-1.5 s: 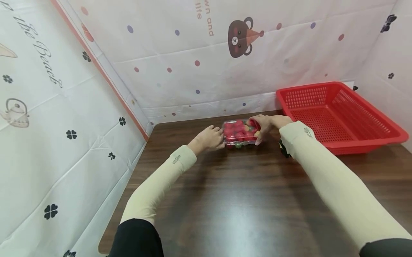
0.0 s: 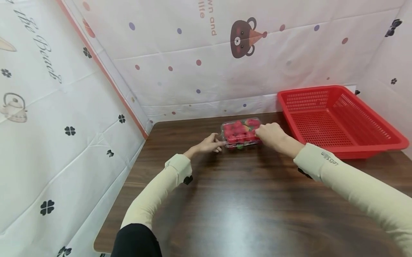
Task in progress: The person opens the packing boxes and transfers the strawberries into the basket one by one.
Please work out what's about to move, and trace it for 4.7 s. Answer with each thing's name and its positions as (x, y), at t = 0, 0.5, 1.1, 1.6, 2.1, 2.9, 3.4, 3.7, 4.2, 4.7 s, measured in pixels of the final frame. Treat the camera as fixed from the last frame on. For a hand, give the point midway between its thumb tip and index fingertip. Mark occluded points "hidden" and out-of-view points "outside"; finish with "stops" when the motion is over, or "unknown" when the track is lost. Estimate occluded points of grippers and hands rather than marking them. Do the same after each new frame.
clear plastic clamshell box: (241, 133) (242, 131) (242, 131) (243, 131) (245, 128) stops
left hand: (224, 139) (224, 137) (227, 139) (228, 140) (228, 139) (221, 127) (224, 128) (226, 127) (226, 127) (230, 123)
right hand: (265, 137) (265, 137) (264, 140) (265, 138) (270, 110) (262, 118) (264, 127) (263, 129) (262, 133) (262, 133)

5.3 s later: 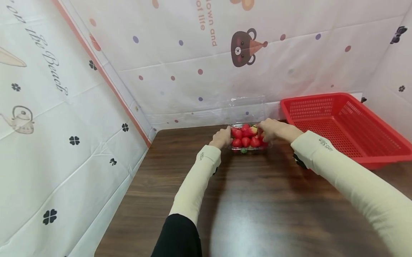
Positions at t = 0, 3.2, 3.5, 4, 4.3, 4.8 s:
strawberry with yellowish top: (263, 136) (293, 134) stops
red strawberry: (257, 128) (257, 128) (257, 128) (253, 128) (250, 128) (259, 115)
right hand: (264, 138) (294, 118) (257, 118) (249, 133) (250, 131) (263, 117)

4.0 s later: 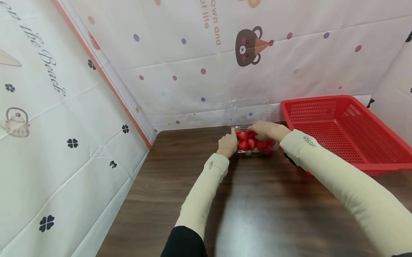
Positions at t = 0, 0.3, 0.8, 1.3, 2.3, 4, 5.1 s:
red strawberry: (257, 129) (255, 129) (264, 116) (286, 103) hidden hidden (309, 132)
long strawberry with green leaves: hidden hidden (262, 131) (262, 131) (262, 131) (263, 131) (275, 112)
right hand: (254, 135) (255, 133) (268, 119) (292, 107) unknown

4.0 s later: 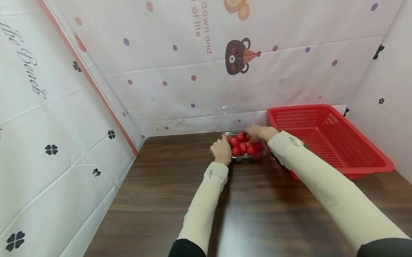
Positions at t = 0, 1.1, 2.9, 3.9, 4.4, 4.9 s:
long strawberry with green leaves: (251, 136) (263, 119) (298, 146) stops
red strawberry: (241, 136) (241, 136) (241, 136) (238, 136) (242, 136) (269, 112)
right hand: (251, 138) (264, 121) (293, 123) (239, 138) (243, 137) (270, 112)

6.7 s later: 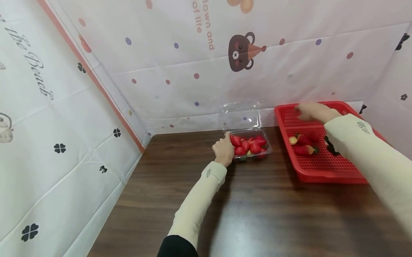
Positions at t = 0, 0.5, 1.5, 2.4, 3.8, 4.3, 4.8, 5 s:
red strawberry: (259, 141) (256, 140) (255, 131) (301, 112) hidden hidden (316, 155) (316, 155)
right hand: (300, 116) (256, 141) (257, 133) (302, 115) unknown

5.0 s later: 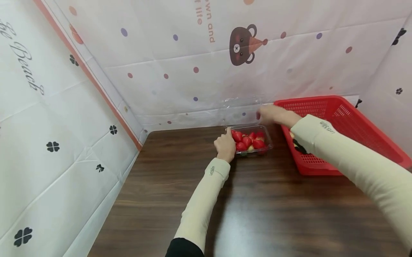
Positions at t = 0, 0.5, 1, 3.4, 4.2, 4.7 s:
red strawberry: (258, 143) (257, 142) (257, 141) hidden (318, 134) hidden
red strawberry: (247, 141) (247, 141) (247, 141) (247, 141) (247, 136) (255, 123)
right hand: (262, 121) (258, 147) (259, 144) unknown

